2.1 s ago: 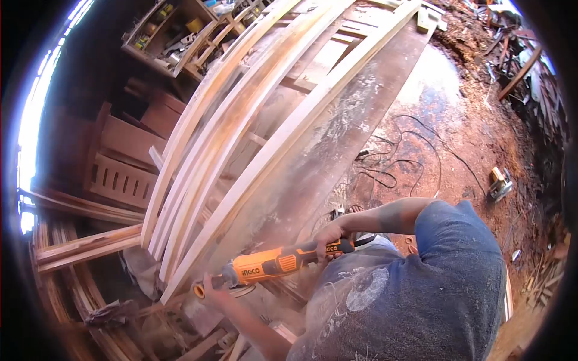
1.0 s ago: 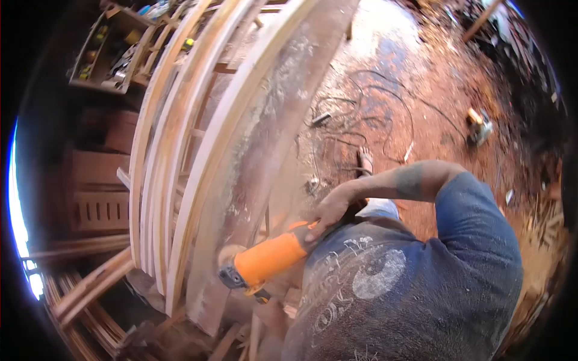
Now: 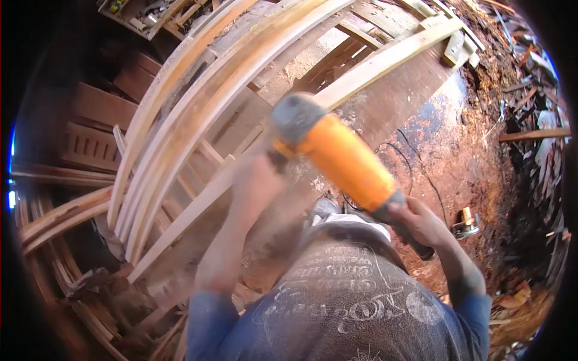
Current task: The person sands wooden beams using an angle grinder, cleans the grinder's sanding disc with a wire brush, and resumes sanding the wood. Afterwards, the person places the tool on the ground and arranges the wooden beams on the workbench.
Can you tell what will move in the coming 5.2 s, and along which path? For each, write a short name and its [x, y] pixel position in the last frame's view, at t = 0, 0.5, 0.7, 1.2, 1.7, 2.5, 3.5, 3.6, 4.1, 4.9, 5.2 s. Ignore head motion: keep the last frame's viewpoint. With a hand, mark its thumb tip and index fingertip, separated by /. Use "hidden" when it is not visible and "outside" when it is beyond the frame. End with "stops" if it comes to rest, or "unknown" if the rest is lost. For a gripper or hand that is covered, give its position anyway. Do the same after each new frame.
orange angle grinder: [348, 164] [374, 143] [291, 180] [295, 180] [443, 88] [450, 72] [492, 51] [495, 51] [447, 64] [495, 55] [476, 57]
left hand: [280, 168]/[272, 162] [313, 130]/[302, 119] [243, 198]/[232, 188] [259, 198]/[244, 195] [415, 77]/[396, 81] [423, 74]/[404, 71] [468, 34]/[463, 32] [469, 32]/[465, 31] [421, 64]/[409, 56] [471, 34]/[464, 32] [451, 47]/[441, 43]
right hand: [391, 205]/[389, 212] [413, 186]/[408, 199] [332, 211]/[337, 209] [340, 200]/[353, 182] [477, 115]/[464, 119] [484, 90]/[470, 91] [513, 72]/[506, 82] [514, 75]/[508, 83] [482, 74]/[471, 80] [515, 78]/[509, 91] [499, 72]/[487, 80]

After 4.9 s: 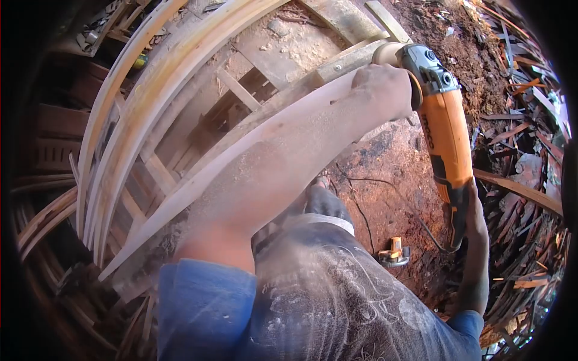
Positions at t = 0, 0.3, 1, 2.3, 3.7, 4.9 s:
orange angle grinder: [446, 140] [363, 174] [302, 217] [275, 207] [164, 257] [182, 323]
left hand: [399, 104]/[391, 95] [304, 163]/[288, 153] [252, 231]/[246, 222] [235, 218]/[220, 202] [149, 257]/[149, 254] [180, 341]/[179, 335]
right hand: [471, 179]/[450, 190] [401, 212]/[384, 199] [348, 246]/[348, 212] [328, 231]/[337, 205] [190, 277]/[203, 278] [196, 321]/[200, 306]

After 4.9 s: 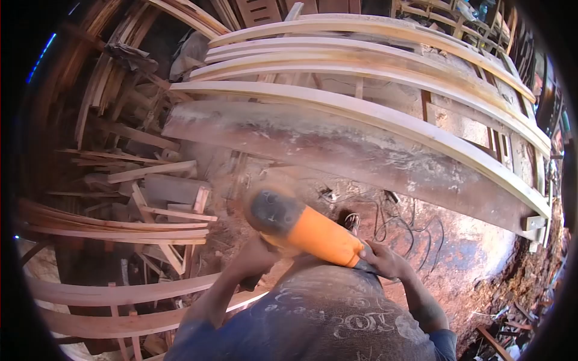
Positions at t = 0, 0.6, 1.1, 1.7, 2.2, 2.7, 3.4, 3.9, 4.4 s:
orange angle grinder: [321, 236] [224, 189] [202, 180] [203, 172] [198, 184] [198, 182] [201, 183] [207, 179] hidden
long pale wooden beam: [388, 121] [311, 98] [298, 105] [277, 149] [273, 114] [238, 131] [247, 133] [295, 140] [320, 138]
left hand: [285, 255]/[285, 245] [199, 217]/[202, 209] [183, 205]/[186, 205] [182, 197]/[182, 199] [181, 210]/[183, 208] [180, 209]/[182, 210] [181, 210]/[180, 214] [184, 203]/[184, 202] unknown
right hand: [359, 253]/[359, 242] [281, 132]/[286, 103] [289, 114]/[290, 97] [279, 151]/[281, 134] [272, 125]/[275, 109] [239, 137]/[244, 124] [241, 110]/[248, 97] [311, 160]/[307, 125] [305, 147]/[310, 132]

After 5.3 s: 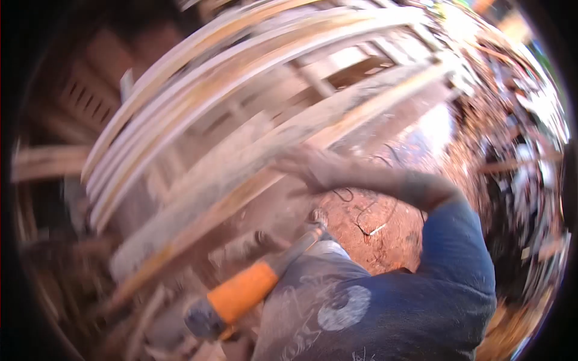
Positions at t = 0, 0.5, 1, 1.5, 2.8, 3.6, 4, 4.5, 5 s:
orange angle grinder: hidden [233, 315] [158, 335] [198, 299] [120, 321] [139, 320] [116, 322] [133, 327] [122, 324]
right hand: [290, 192]/[273, 166] [257, 296]/[270, 286] [176, 347]/[189, 337] [230, 332]/[241, 315] [126, 339]/[130, 324] [163, 344]/[175, 343] [124, 337]/[132, 329] [155, 350]/[165, 346] [134, 342]/[143, 337]

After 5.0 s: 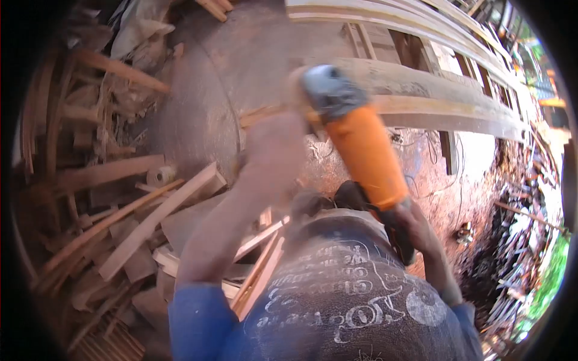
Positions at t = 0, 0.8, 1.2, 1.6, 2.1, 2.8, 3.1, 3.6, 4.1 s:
orange angle grinder: [366, 158] [473, 168] [485, 158] [404, 139] [469, 174] [396, 146] [444, 152] [502, 152] [508, 152]
left hand: [295, 134]/[292, 134] [458, 128]/[457, 130] [470, 123]/[467, 117] [355, 118]/[346, 112] [453, 143]/[451, 141] [345, 134]/[333, 124] [412, 137]/[402, 127] [490, 128]/[487, 126] [500, 124]/[498, 119]
right hand: [395, 206]/[385, 199] [477, 208]/[462, 211] [486, 193]/[472, 199] [437, 180]/[423, 164] [478, 211]/[461, 212] [436, 185]/[421, 167] [471, 187]/[455, 175] [510, 178]/[497, 180] [511, 175]/[500, 181]

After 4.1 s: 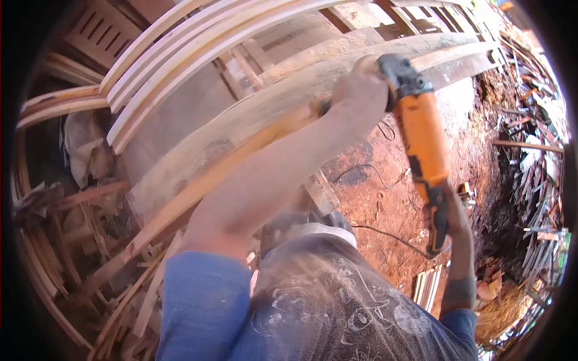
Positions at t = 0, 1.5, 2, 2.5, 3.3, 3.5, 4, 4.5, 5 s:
orange angle grinder: [424, 142] [478, 110] [446, 115] [352, 153] [495, 95] [503, 87] [467, 89] [369, 127] [478, 96]
left hand: [375, 103]/[369, 95] [452, 76]/[449, 71] [407, 95]/[397, 89] [308, 170]/[291, 154] [475, 65]/[471, 62] [483, 58]/[479, 52] [436, 71]/[426, 68] [321, 158]/[302, 149] [457, 77]/[446, 70]
right hand: [446, 178]/[427, 191] [494, 143]/[479, 153] [469, 145]/[455, 152] [413, 173]/[398, 159] [509, 123]/[496, 133] [514, 108]/[506, 117] [490, 113]/[477, 121] [434, 130]/[417, 133] [499, 119]/[485, 118]

